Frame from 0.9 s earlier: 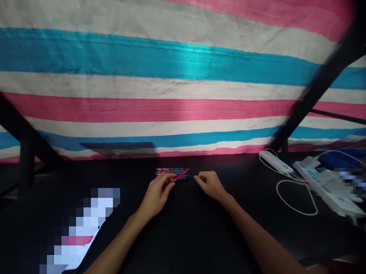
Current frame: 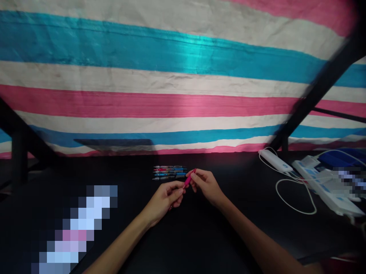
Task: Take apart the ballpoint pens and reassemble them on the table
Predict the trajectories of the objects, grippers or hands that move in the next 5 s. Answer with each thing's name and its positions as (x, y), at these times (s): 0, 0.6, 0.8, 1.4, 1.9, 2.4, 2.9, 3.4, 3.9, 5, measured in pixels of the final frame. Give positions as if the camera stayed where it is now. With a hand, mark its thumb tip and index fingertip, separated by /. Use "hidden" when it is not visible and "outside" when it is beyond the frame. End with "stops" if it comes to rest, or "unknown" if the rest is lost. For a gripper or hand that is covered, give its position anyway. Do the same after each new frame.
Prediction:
pink ballpoint pen: (188, 181) (179, 181) (175, 179) (184, 173) (182, 170) (179, 170) (179, 172) (180, 180) (180, 192) (178, 175)
left hand: (185, 190)/(188, 189) (181, 184)/(180, 180) (178, 182)/(175, 176) (168, 175)/(166, 171) (165, 173)/(163, 170) (163, 171)/(162, 171) (167, 177)/(164, 173) (172, 183)/(173, 180) (173, 186)/(168, 190) (169, 177)/(168, 173)
right hand: (191, 174)/(186, 177) (185, 179)/(180, 185) (184, 182)/(182, 185) (195, 177)/(192, 172) (197, 174)/(195, 168) (198, 172)/(197, 168) (196, 175)/(195, 171) (194, 181)/(191, 181) (190, 193)/(187, 201) (193, 177)/(190, 175)

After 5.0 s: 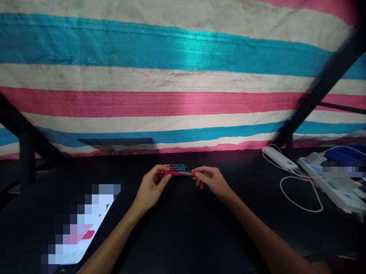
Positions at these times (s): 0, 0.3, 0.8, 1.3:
right hand: (195, 175)/(192, 173) (198, 173)/(199, 167) (199, 172)/(198, 168) (200, 168)/(198, 171)

